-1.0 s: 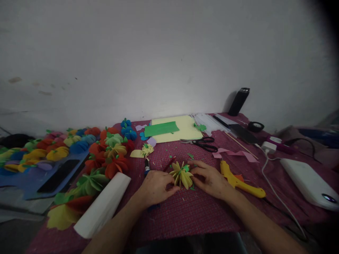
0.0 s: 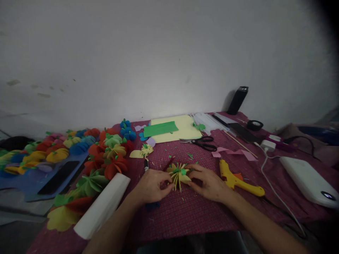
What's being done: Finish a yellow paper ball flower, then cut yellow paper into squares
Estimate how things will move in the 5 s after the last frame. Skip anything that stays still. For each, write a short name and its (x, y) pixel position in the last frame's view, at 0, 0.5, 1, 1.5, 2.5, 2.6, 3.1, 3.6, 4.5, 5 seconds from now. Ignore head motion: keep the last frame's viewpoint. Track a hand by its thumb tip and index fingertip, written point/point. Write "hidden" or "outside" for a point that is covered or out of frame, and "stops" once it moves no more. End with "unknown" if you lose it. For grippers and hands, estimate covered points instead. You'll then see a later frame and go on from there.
left hand: (172, 185)/(170, 188) (172, 185)/(172, 182) (167, 174)/(170, 176) (165, 174)/(168, 178) (165, 173)/(169, 176) (165, 173)/(170, 176) (166, 173)/(171, 176) (160, 174)/(165, 176) (169, 175)/(174, 169) (171, 177)/(178, 169)
right hand: (190, 183)/(188, 184) (191, 182)/(188, 183) (190, 185)/(185, 187) (192, 179)/(195, 184) (193, 179)/(188, 177) (192, 179)/(189, 176) (191, 178)/(187, 178) (192, 176)/(192, 176) (191, 178)/(186, 167) (190, 177)/(185, 165)

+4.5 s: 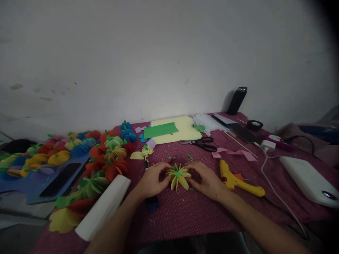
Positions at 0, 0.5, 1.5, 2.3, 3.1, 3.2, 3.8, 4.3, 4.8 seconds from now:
left hand: (169, 176)/(174, 170) (171, 178)/(178, 170) (169, 179)/(167, 176) (169, 176)/(174, 177) (169, 179)/(174, 176) (169, 179)/(174, 177) (170, 179)/(173, 178) (171, 181)/(172, 180) (171, 181)/(172, 183)
right hand: (191, 179)/(185, 168) (190, 178)/(185, 166) (192, 178)/(188, 173) (189, 179)/(186, 179) (186, 182)/(181, 171) (183, 182)/(179, 172) (186, 172)/(184, 167) (188, 190)/(189, 176) (181, 182)/(180, 169)

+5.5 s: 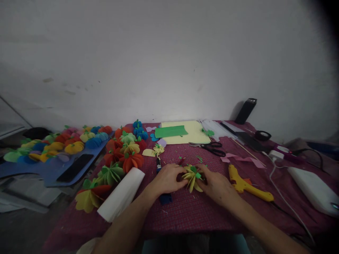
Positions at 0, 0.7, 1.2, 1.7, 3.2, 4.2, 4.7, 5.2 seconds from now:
yellow paper ball flower: (192, 178) (193, 179) (195, 182) (194, 184) (192, 185) (195, 186) (193, 186) (192, 187)
left hand: (187, 181)/(189, 176) (182, 174)/(186, 169) (186, 175)/(186, 177) (185, 181)/(186, 181) (180, 190)/(182, 188) (182, 189)/(183, 190) (184, 188)/(185, 189) (182, 187)/(184, 186)
right hand: (197, 179)/(195, 169) (200, 180)/(199, 176) (204, 181)/(198, 176) (205, 182)/(198, 178) (209, 187)/(205, 189) (210, 188)/(209, 181) (206, 185)/(201, 185) (202, 187)/(199, 186)

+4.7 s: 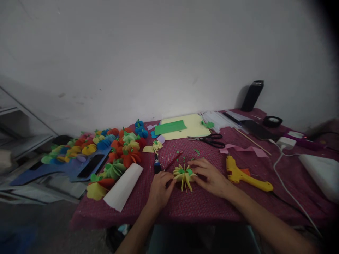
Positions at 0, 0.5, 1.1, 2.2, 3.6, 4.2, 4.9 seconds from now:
yellow paper ball flower: (184, 177) (182, 178) (183, 176) (177, 161) (130, 170) (116, 189) (116, 188)
white tissue roll: (124, 186) (124, 186) (124, 186) (120, 190) (155, 196) (154, 198) (138, 203)
black and blue utility knife: (157, 169) (157, 169) (159, 173) (168, 172) stops
left hand: (175, 179)/(177, 180) (174, 178)/(176, 178) (163, 174)/(155, 165) (148, 176)/(144, 165) (155, 207)/(158, 186) (157, 207)/(159, 187) (156, 224)/(150, 195)
right hand: (196, 176)/(191, 176) (191, 178)/(189, 177) (192, 174)/(191, 176) (186, 159)/(186, 163) (139, 165)/(139, 168) (123, 186)/(124, 184) (125, 188)/(126, 184)

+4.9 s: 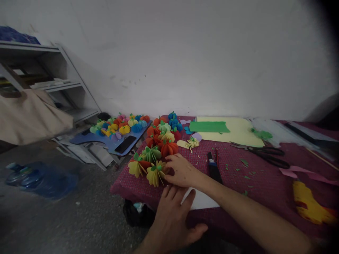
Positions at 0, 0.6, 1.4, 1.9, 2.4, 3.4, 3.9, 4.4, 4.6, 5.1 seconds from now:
left hand: (204, 227)/(197, 194) (147, 182)/(147, 174) (151, 176)/(154, 173) (153, 183)/(153, 179) (152, 178)/(153, 178) (160, 185)/(162, 181) (165, 180)/(160, 178) (159, 179)/(158, 184) (158, 179)/(156, 184) (161, 181)/(158, 187)
right hand: (166, 176)/(166, 172) (166, 172)/(165, 172) (169, 166)/(164, 164) (167, 177)/(171, 179) (170, 167)/(172, 170) (169, 176)/(171, 177) (170, 177)/(171, 178) (168, 173)/(170, 176) (170, 169)/(172, 173) (171, 171)/(173, 173)

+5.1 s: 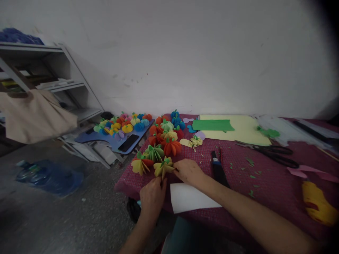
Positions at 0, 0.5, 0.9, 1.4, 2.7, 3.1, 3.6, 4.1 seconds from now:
left hand: (164, 179)/(161, 185) (167, 183)/(164, 183) (157, 179)/(156, 175) (156, 173)/(157, 168) (162, 178)/(159, 177) (156, 176)/(156, 173) (176, 201)/(178, 187) (191, 201)/(193, 183)
right hand: (174, 170)/(176, 172) (176, 170)/(177, 171) (178, 170)/(178, 171) (179, 169)/(178, 170) (178, 162)/(176, 164) (177, 162)/(175, 163) (191, 186)/(187, 180) unknown

